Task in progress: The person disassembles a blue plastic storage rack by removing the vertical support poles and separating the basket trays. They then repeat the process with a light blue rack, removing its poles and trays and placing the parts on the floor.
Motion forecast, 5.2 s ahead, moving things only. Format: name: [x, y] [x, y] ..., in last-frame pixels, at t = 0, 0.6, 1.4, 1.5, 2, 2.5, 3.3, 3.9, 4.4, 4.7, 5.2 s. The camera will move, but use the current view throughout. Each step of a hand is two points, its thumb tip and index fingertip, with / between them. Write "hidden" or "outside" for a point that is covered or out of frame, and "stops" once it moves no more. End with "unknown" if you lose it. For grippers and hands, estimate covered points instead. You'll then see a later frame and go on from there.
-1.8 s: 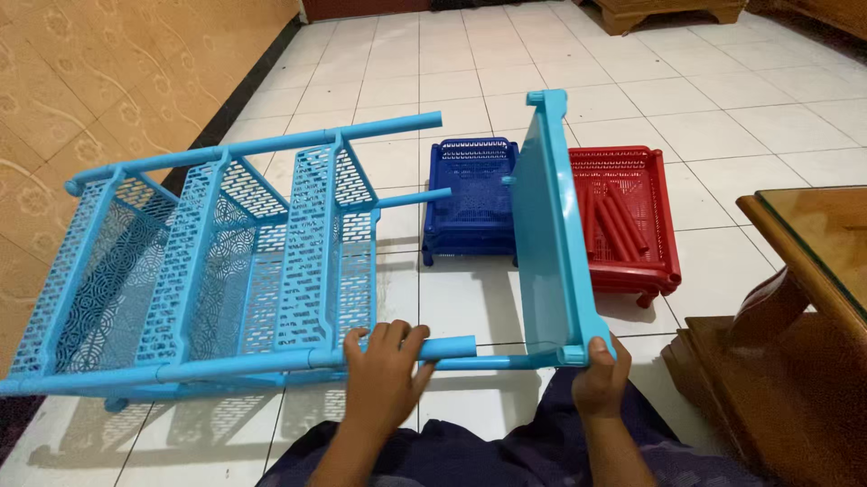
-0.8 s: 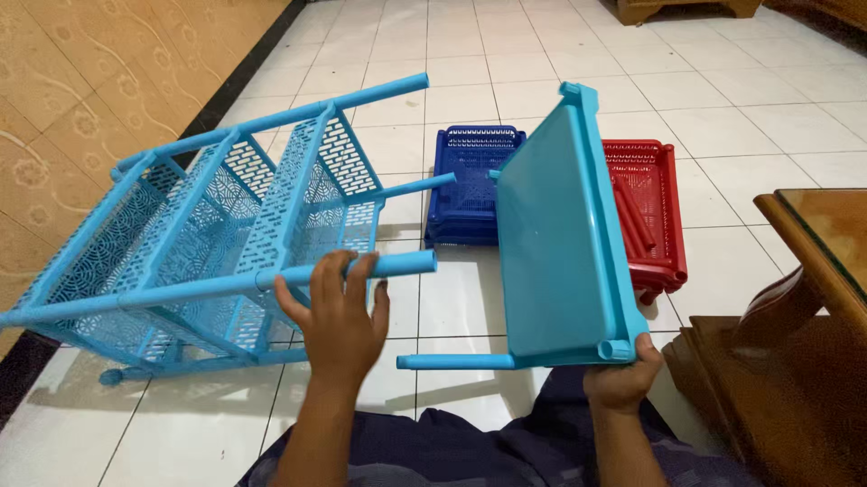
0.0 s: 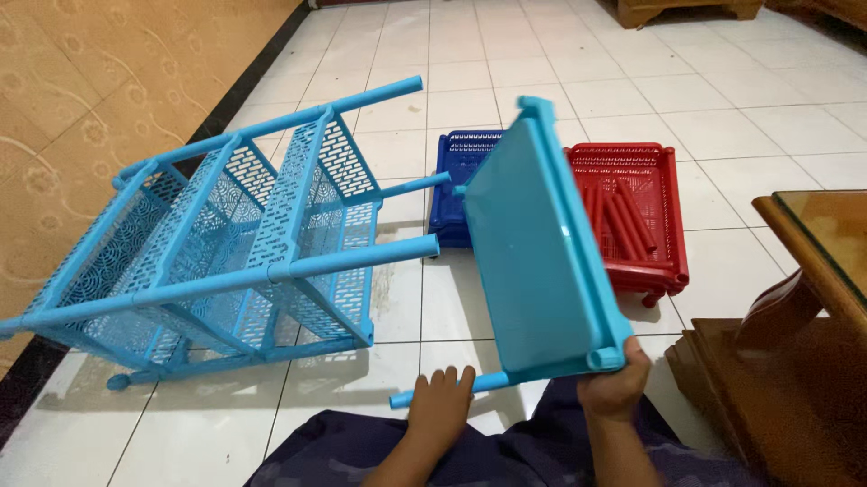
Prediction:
light blue plastic basket rack: [217, 249] [217, 249] [217, 249] [217, 249] [217, 249] [217, 249] [217, 249] [217, 249] [217, 249] [206, 248] [203, 266]
light blue solid tray: [539, 250] [550, 249] [496, 262] [492, 262] [517, 266] [533, 195] [528, 187] [520, 181] stops
light blue pole: [447, 390] [449, 384] [434, 417] [419, 424] [420, 419] [412, 409] [446, 334] [474, 336] [510, 327] [517, 326] [529, 306]
light blue pole: [366, 256] [366, 256] [366, 256] [366, 256] [366, 256] [366, 256] [366, 256] [366, 256] [366, 256] [371, 225] [396, 258]
light blue pole: [377, 93] [377, 93] [377, 93] [377, 93] [377, 93] [377, 93] [377, 93] [377, 93] [377, 93] [362, 82] [365, 93]
light blue pole: [413, 184] [413, 184] [413, 184] [413, 184] [413, 184] [413, 184] [413, 184] [413, 184] [413, 184] [391, 171] [393, 177]
left hand: [472, 397]/[468, 369] [478, 396]/[467, 379] [470, 413]/[466, 392] [475, 419]/[468, 390] [495, 416]/[480, 398] [485, 385]/[462, 373] [449, 345]/[447, 319] [434, 332]/[420, 307] [329, 293]/[252, 285] [334, 278]/[257, 268] [357, 300]/[279, 290]
right hand: [636, 341]/[606, 325] [646, 338]/[610, 332] [597, 355]/[564, 367] [582, 357]/[551, 371] [636, 344]/[595, 333] [570, 325]/[564, 311] [484, 253]/[501, 230] [501, 362]/[499, 346] [502, 348]/[506, 340] [513, 342]/[520, 335] [524, 335]/[535, 327]

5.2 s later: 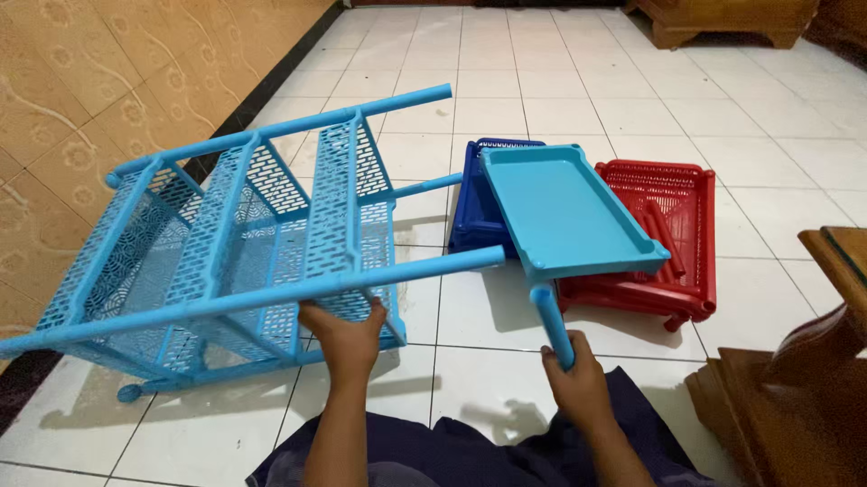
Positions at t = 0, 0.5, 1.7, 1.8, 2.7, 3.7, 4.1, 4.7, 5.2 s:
light blue plastic basket rack: [233, 257] [222, 268] [219, 286] [226, 287] [263, 267] [260, 268] [262, 265] [215, 294] [248, 265]
light blue pole: [553, 326] [559, 309] [546, 321] [546, 319] [528, 348] [553, 334] [562, 333] [563, 356] [563, 356]
light blue pole: [427, 268] [402, 337] [383, 356] [498, 381] stops
light blue pole: [406, 99] [407, 124] [430, 175] [440, 180] [457, 156] [456, 155] [470, 153] [454, 115] [493, 170]
light blue pole: [428, 185] [436, 207] [442, 261] [447, 265] [463, 232] [459, 231] [471, 229] [451, 158] [478, 121]
left hand: [381, 305]/[305, 288] [344, 358]/[270, 344] [312, 374]/[239, 338] [330, 364]/[259, 327] [409, 333]/[345, 316] [406, 275]/[363, 236] [408, 294]/[369, 252] [412, 363]/[373, 347] [435, 365]/[379, 329]
right hand: [546, 356]/[557, 348] [555, 353]/[569, 331] [547, 361]/[560, 349] [546, 361]/[560, 346] [545, 388]/[546, 364] [523, 384]/[533, 366] [516, 377]/[525, 356] [506, 375]/[516, 354] [509, 364]/[517, 341]

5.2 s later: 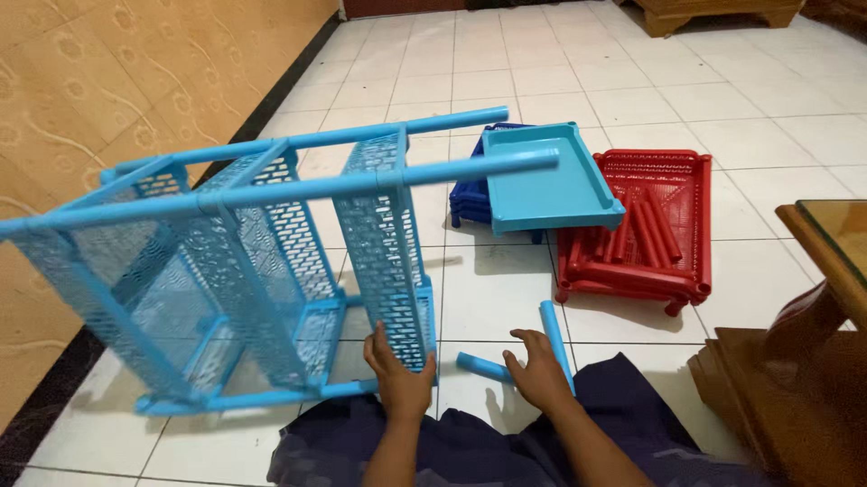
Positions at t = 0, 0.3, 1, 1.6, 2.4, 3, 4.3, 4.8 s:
light blue plastic basket rack: [251, 268] [252, 267] [271, 258] [268, 257] [269, 255] [261, 257] [275, 278] [294, 285]
light blue pole: [481, 166] [493, 245] [482, 276] [517, 274] [503, 336] [494, 340] [500, 346] [500, 346]
light blue pole: [458, 119] [462, 129] [501, 143] [501, 143] [501, 143] [501, 143] [521, 208] [517, 310]
left hand: [432, 358]/[376, 325] [432, 342]/[356, 320] [435, 350]/[379, 312] [436, 346]/[381, 306] [434, 343]/[376, 306] [428, 332]/[370, 302] [363, 355]/[365, 355] [379, 356]/[359, 349]
right hand: [505, 355]/[513, 333] [508, 353]/[515, 332] [518, 304]/[537, 280] [548, 302]/[557, 296] [537, 367]/[535, 344] [525, 373]/[526, 368] [531, 327]/[527, 329] [615, 297]/[579, 285]

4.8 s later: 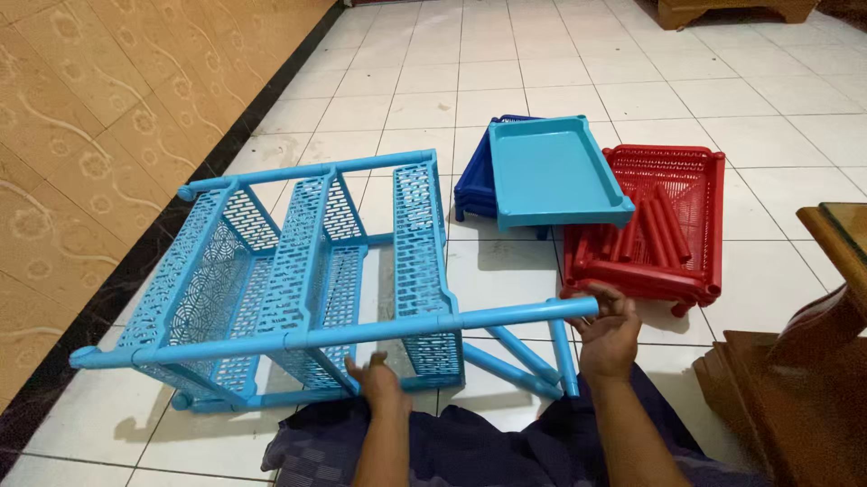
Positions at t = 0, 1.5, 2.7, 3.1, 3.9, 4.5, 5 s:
light blue plastic basket rack: [298, 284] [318, 275] [328, 273] [349, 278] [350, 275] [358, 275] [348, 282]
light blue pole: [368, 330] [367, 334] [394, 330] [434, 333] [441, 331] [442, 332] [432, 339]
left hand: [385, 357]/[363, 349] [349, 340]/[379, 315] [404, 328]/[424, 314] [414, 340]/[426, 359] [467, 349]/[452, 326] [470, 358]/[443, 341] [459, 365]/[439, 360]
right hand: [632, 301]/[593, 288] [549, 363]/[558, 336] [513, 334]/[499, 328] [505, 341]/[503, 334] [524, 315]/[506, 323] [536, 311]/[513, 325] [538, 312]/[527, 340]

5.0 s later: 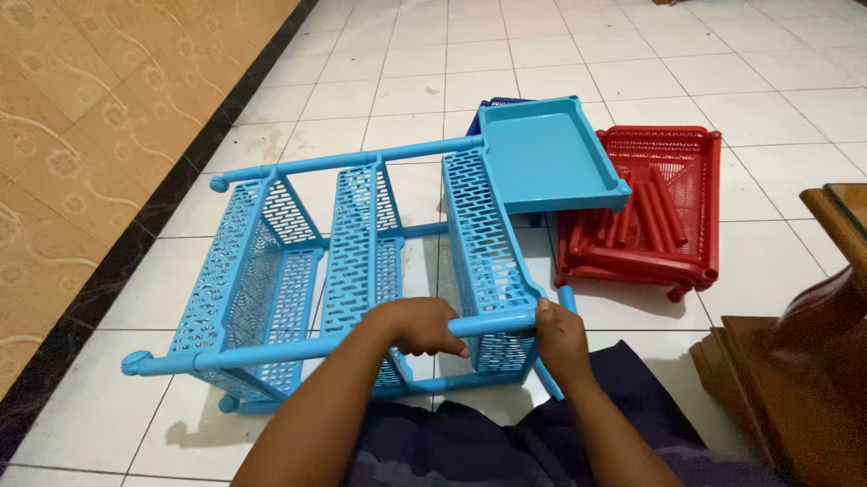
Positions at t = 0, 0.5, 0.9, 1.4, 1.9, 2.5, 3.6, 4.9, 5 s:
light blue plastic basket rack: [345, 273] [344, 273] [348, 270] [355, 271] [353, 273] [352, 273] [342, 275] [332, 252] [331, 254]
light blue pole: [433, 330] [440, 330] [441, 330] [460, 343] [488, 341] [531, 358] [560, 321] hidden hidden
light blue pole: hidden hidden hidden hidden [399, 389] [389, 390] [467, 385] [448, 332] [454, 327]
left hand: [461, 356]/[441, 352] [453, 362]/[437, 353] [465, 354]/[449, 346] [477, 372]/[465, 358] [481, 354]/[480, 331] [467, 374]/[451, 339] [475, 402]/[470, 377] [469, 360]/[491, 321] [483, 347]/[502, 312]
right hand: [542, 300]/[531, 328] [554, 299]/[536, 323] [548, 300]/[530, 322] [541, 307]/[523, 325] [543, 309]/[559, 327] [571, 378]/[570, 365] [563, 348]/[578, 316] [601, 345]/[566, 303] [608, 334]/[567, 296]

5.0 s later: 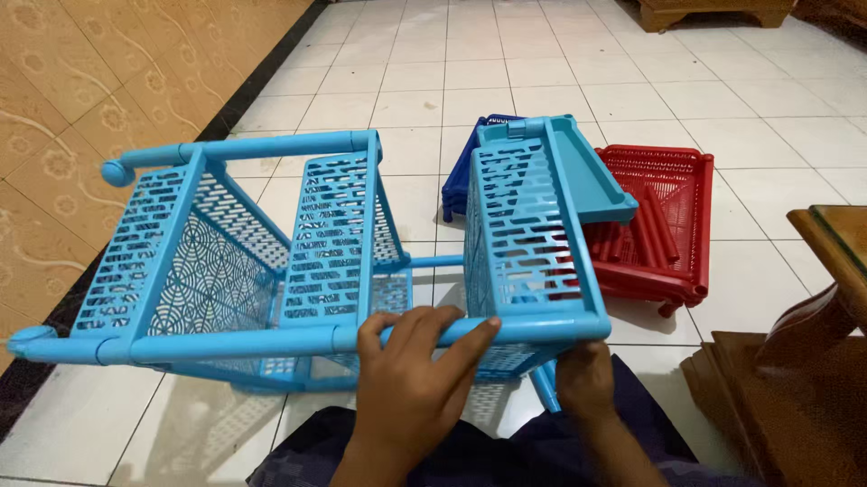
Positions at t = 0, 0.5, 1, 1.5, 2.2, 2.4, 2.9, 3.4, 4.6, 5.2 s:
light blue plastic basket rack: [325, 260] [339, 265] [336, 268] [328, 270] [335, 269] [331, 261] [330, 270] [321, 268] [336, 260] [338, 278]
light blue pole: [447, 333] [458, 278] [447, 292] [439, 299] [454, 304] [452, 296] [556, 395] [521, 408] [557, 347] hidden
left hand: [476, 353]/[494, 318] [492, 288]/[468, 265] [466, 327]/[435, 314] [446, 336]/[424, 326] [456, 344]/[435, 327] [453, 326]/[437, 313] [515, 408]/[517, 366] [486, 420]/[496, 400] [468, 401]/[467, 382] [501, 399]/[476, 376]
right hand: [595, 344]/[555, 306] [541, 317]/[531, 300] [531, 328]/[526, 316] [526, 329]/[525, 313] [544, 329]/[544, 312] [539, 324]/[537, 314] [549, 316]/[528, 304] [526, 396]/[533, 408] [558, 385]/[552, 353] [577, 317]/[535, 313]

